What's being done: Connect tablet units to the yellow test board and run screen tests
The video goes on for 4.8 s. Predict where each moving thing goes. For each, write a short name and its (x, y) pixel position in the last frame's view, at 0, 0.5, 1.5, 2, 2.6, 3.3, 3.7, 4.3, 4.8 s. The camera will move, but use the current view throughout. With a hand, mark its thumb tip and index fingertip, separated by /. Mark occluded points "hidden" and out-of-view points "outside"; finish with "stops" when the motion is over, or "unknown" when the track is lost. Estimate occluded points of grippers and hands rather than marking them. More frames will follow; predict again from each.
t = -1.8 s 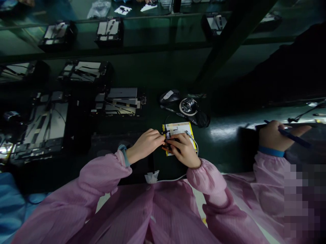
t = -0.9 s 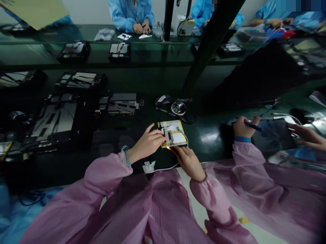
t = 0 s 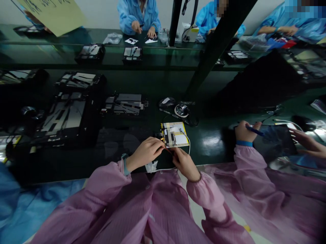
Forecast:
left hand: (162, 148)/(164, 148) (163, 142)/(162, 142) (159, 139)/(159, 140) (159, 140)/(159, 141) (159, 139)/(160, 141) (158, 142)/(160, 137) (101, 148)/(97, 141) (90, 146)/(92, 138) (94, 139)/(99, 136)
right hand: (175, 157)/(170, 152) (172, 147)/(170, 148) (163, 139)/(159, 140) (164, 140)/(159, 142) (163, 141)/(160, 143) (162, 142)/(162, 147) (178, 129)/(174, 127) (176, 130)/(173, 127) (179, 145)/(174, 137)

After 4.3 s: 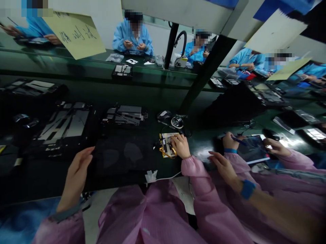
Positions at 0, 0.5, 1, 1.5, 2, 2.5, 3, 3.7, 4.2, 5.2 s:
left hand: (92, 155)/(93, 148) (97, 148)/(100, 145) (93, 149)/(97, 144) (92, 150)/(95, 144) (92, 150)/(95, 145) (95, 155)/(93, 148) (155, 143)/(159, 142) (159, 141)/(159, 144) (159, 141)/(159, 144) (159, 143)/(159, 145)
right hand: (173, 140)/(170, 137) (178, 153)/(174, 145) (136, 160)/(133, 150) (151, 174)/(145, 168) (155, 173)/(150, 168) (188, 152)/(184, 147) (173, 144)/(167, 144) (172, 140)/(170, 137) (173, 140)/(170, 136) (165, 144)/(164, 145)

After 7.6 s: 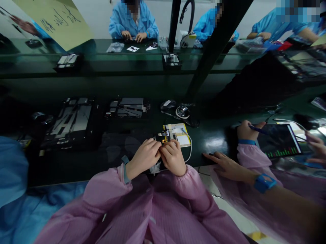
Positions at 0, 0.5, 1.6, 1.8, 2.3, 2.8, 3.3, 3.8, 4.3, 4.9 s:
yellow test board: (177, 135) (176, 136) (190, 154) (185, 148) (198, 154) (217, 165) outside hidden hidden hidden
white cable: (190, 157) (190, 157) (190, 157) (190, 157) (173, 179) (192, 179) (197, 183) (180, 173) (193, 149) (193, 149)
left hand: (157, 149)/(159, 151) (161, 141)/(162, 131) (185, 143)/(181, 143) (180, 138)/(177, 140) (189, 141)/(186, 147) (206, 147)/(201, 153) (208, 169)/(211, 152) (144, 166)/(144, 151) (99, 159)/(99, 153) (103, 152)/(101, 146)
right hand: (161, 151)/(158, 152) (187, 147)/(183, 140) (188, 169)/(187, 158) (192, 170)/(194, 158) (188, 169)/(187, 170) (217, 208)/(210, 209) (196, 197)/(192, 199) (177, 136)/(176, 138) (155, 134)/(154, 130) (168, 132)/(166, 133)

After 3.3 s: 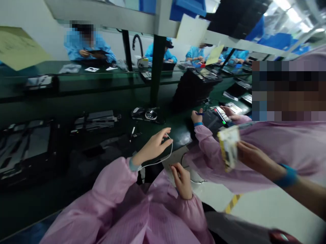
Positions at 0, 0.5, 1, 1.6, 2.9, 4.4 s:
tablet with glossy black screen: (99, 155) (99, 155) (101, 153) stops
white cable: (168, 156) (159, 160) (164, 138) stops
left hand: (170, 140)/(171, 130) (125, 165)/(123, 152) (71, 177)/(69, 173) (76, 167)/(70, 164) (77, 171)/(76, 165) (75, 170)/(73, 165)
right hand: (172, 167)/(170, 172) (148, 131)/(149, 133) (130, 136)/(128, 133) (141, 131)/(140, 133) (96, 168)/(100, 149) (81, 181)/(82, 162)

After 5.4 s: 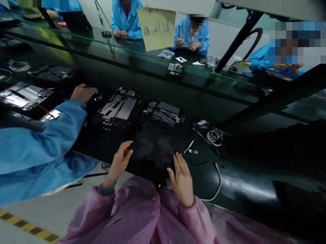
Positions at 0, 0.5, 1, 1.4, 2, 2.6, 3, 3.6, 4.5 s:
right hand: (168, 168)/(173, 155) (144, 160)/(152, 144) (141, 163)/(151, 145) (157, 159)/(164, 145) (149, 155)/(156, 142) (140, 155)/(149, 141) (160, 149)/(168, 137) (171, 153)/(175, 142) (175, 158)/(180, 146)

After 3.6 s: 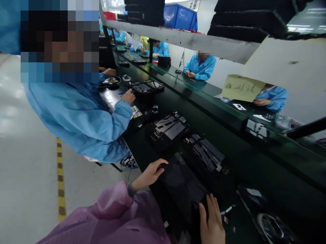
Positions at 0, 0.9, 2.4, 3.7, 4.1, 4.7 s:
tablet with glossy black screen: (184, 186) (182, 187) hidden (168, 189) (177, 184) (181, 184)
right hand: (200, 205)/(206, 194) (202, 214)/(212, 204) unknown

